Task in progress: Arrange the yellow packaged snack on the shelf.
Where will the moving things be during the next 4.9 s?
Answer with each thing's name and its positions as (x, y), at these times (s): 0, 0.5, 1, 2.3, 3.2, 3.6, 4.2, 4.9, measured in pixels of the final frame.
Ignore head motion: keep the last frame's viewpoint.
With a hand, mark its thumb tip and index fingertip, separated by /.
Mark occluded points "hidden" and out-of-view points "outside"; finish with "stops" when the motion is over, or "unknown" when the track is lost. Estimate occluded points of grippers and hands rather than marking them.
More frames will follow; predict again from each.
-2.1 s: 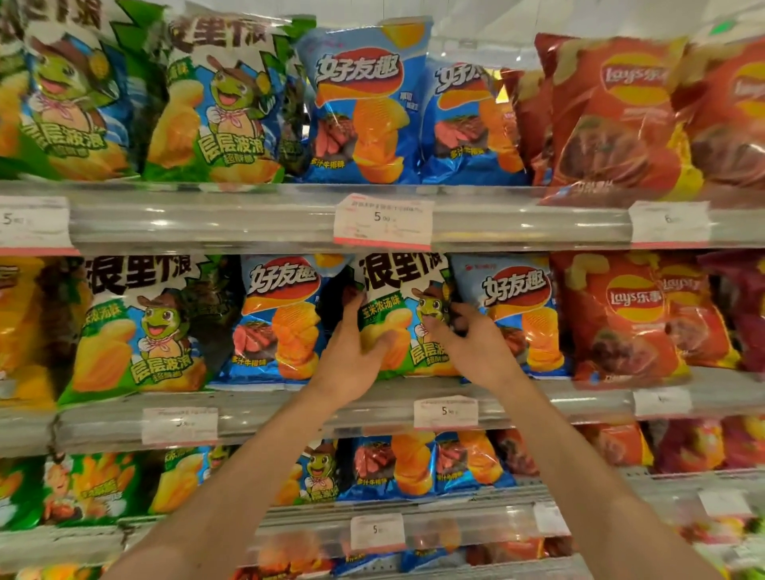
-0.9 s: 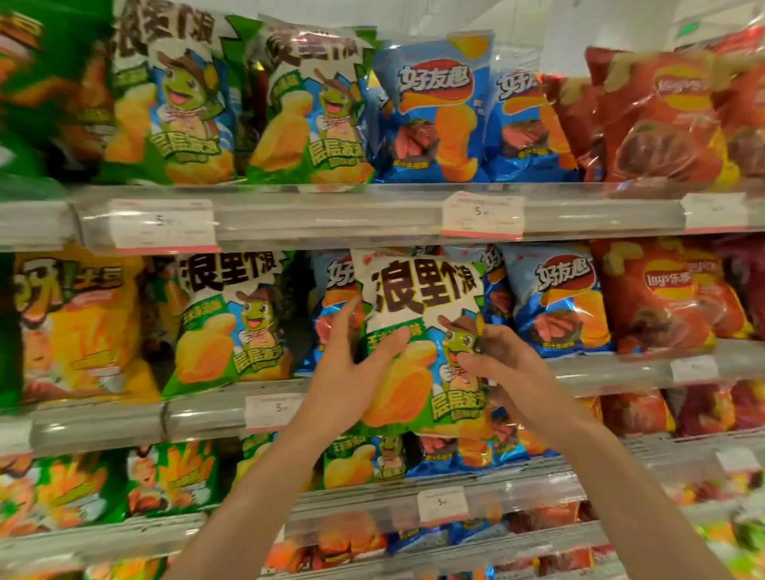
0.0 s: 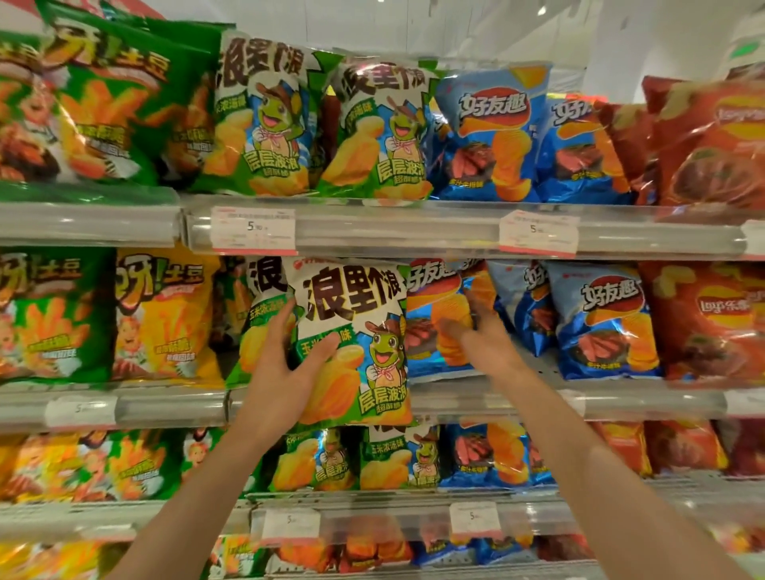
green and white turtle chip bag: (350, 341) (410, 316) (410, 316) (414, 316) (401, 316) stops
blue chip bag: (445, 317) (517, 322) (506, 321) (505, 316) (497, 316) stops
left hand: (335, 334)/(295, 292) (397, 293)/(365, 263) (407, 306)/(373, 272) (412, 366)/(395, 332) outside/(42, 562) (6, 477)/(11, 430) (109, 331)/(111, 288) (102, 319)/(111, 282)
right hand: (441, 319)/(450, 309) (546, 319)/(551, 302) (534, 313)/(555, 283) (497, 358)/(524, 323) outside/(325, 530) (199, 445)/(225, 408) (165, 308)/(214, 294) (183, 292)/(219, 276)

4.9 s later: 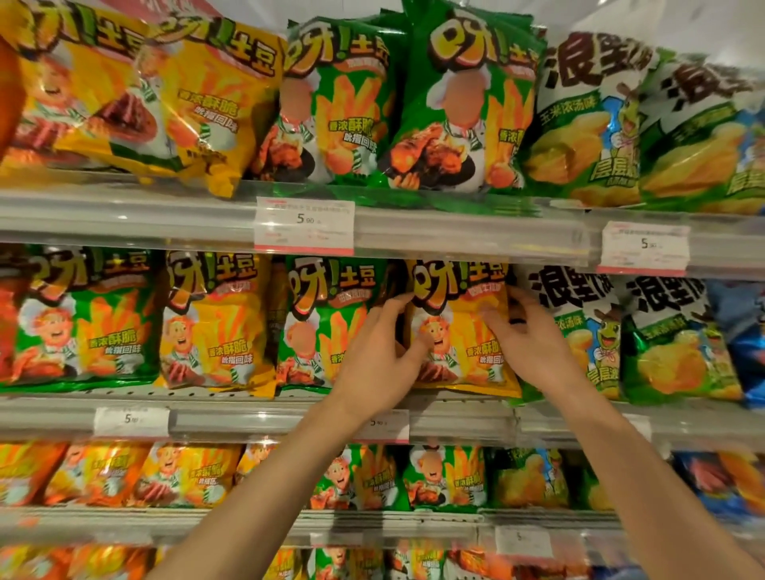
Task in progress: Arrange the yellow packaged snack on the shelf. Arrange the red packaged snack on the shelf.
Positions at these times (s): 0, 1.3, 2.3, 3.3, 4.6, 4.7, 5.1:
yellow potato stick bag: (461, 325) (261, 404) outside outside (88, 313) stops
green potato stick bag: (90, 317) (90, 317) (53, 311) (119, 382) (169, 370) (169, 380) (271, 416)
left hand: (430, 332)/(413, 291) (198, 407)/(203, 338) outside outside (75, 386)/(106, 347) (98, 396)/(122, 352) (212, 431)/(216, 391)
right hand: (483, 304)/(497, 286) (294, 401)/(310, 386) outside/(139, 287) (86, 396)/(186, 338) (163, 387)/(225, 348) (164, 403)/(212, 370) (271, 439)/(296, 411)

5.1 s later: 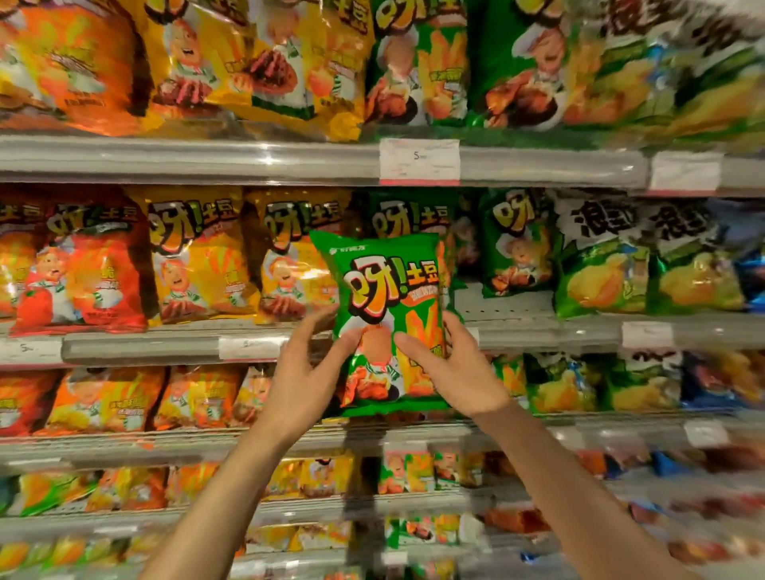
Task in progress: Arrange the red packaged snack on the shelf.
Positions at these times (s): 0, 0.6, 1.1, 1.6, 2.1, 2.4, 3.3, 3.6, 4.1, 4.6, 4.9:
green potato stick bag: (388, 323) (571, 318) (519, 254) (519, 257) (530, 255) (523, 258) (522, 248) (522, 248) (522, 248) hidden hidden
left hand: (355, 330)/(343, 305) (555, 322)/(533, 295) (473, 254)/(462, 233) (450, 263)/(430, 227) (450, 263)/(436, 227) (446, 265)/(433, 233) (467, 377)/(446, 340) (413, 478)/(384, 439) outside/(71, 530) outside outside
right hand: (397, 336)/(408, 318) (580, 329)/(579, 314) (533, 250)/(540, 243) (534, 258)/(543, 253) (530, 250)/(552, 215) (500, 266)/(515, 220) (540, 373)/(548, 332) (514, 467)/(517, 436) (312, 536)/(344, 505) (150, 445)/(172, 419) (106, 410)/(130, 393)

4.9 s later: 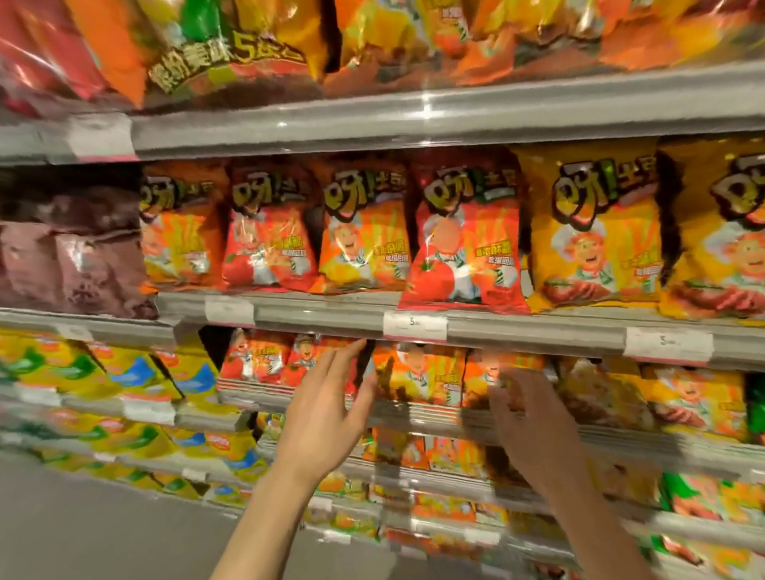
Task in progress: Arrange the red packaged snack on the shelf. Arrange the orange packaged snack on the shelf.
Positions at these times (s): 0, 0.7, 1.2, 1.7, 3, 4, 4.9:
red tomato potato stick bag: (466, 233) (466, 233) (459, 237) (463, 237) (444, 260) (255, 295) (115, 271)
left hand: (374, 374)/(364, 342) (402, 271)/(409, 244) (438, 250)/(416, 243) (434, 216)/(416, 214) (425, 242)/(402, 203) (218, 302)/(229, 250) (77, 268)/(85, 241)
right hand: (492, 392)/(498, 375) (522, 315)/(529, 312) (483, 246)/(520, 236) (498, 226)/(512, 236) (467, 236)/(463, 241) (240, 297)/(267, 290) (202, 274)/(226, 236)

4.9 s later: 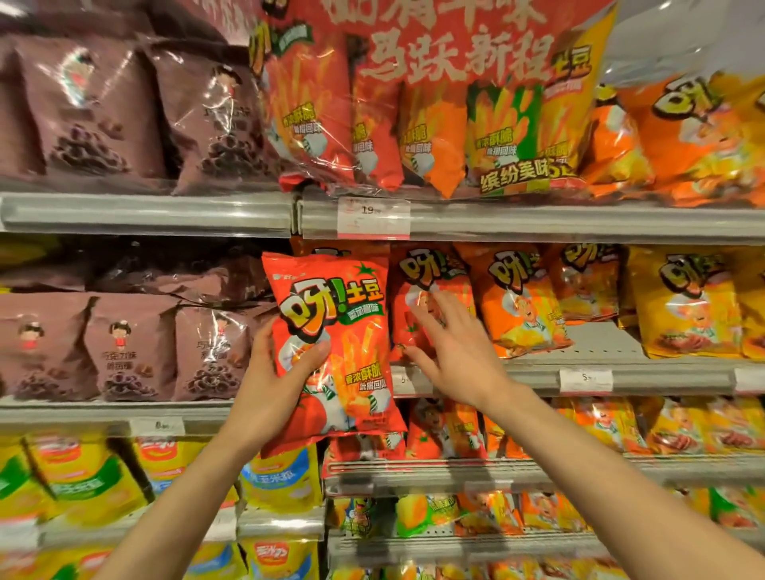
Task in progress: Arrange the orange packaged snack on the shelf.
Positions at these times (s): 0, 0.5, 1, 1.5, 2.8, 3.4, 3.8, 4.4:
red tomato potato stick bag: (335, 347) (303, 345) (273, 345) (274, 339) (344, 304) stops
orange potato stick bag: (341, 248) (368, 298) (346, 296) (372, 324) (482, 321) (479, 318) (473, 325) (430, 414)
left hand: (326, 345)/(299, 315) (295, 341)/(265, 309) (259, 344)/(228, 314) (255, 342)/(236, 315) (388, 319)/(374, 280) (390, 323)/(377, 285) (390, 320)/(376, 294) (409, 389)/(391, 360)
right hand: (409, 346)/(417, 308) (365, 310)/(390, 284) (337, 282)/(367, 281) (387, 297)/(403, 285) (505, 308)/(510, 302) (505, 305)/(509, 301) (498, 317)/(505, 305) (459, 411)/(455, 401)

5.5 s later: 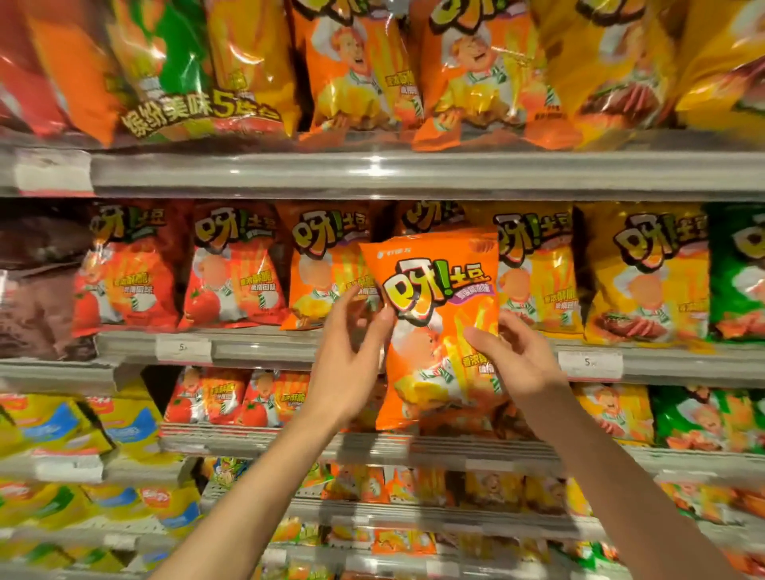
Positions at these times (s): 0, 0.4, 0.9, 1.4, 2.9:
orange potato stick bag: (440, 329) (425, 277) (435, 274) (426, 271) (427, 269)
left hand: (388, 310)/(361, 282) (367, 271)/(326, 244) (347, 280)/(317, 241) (348, 284)/(316, 241) (355, 276)/(341, 234)
right hand: (467, 333)/(465, 321) (450, 251)/(466, 241) (464, 251)/(487, 235) (456, 259)/(480, 245) (393, 282)/(421, 246)

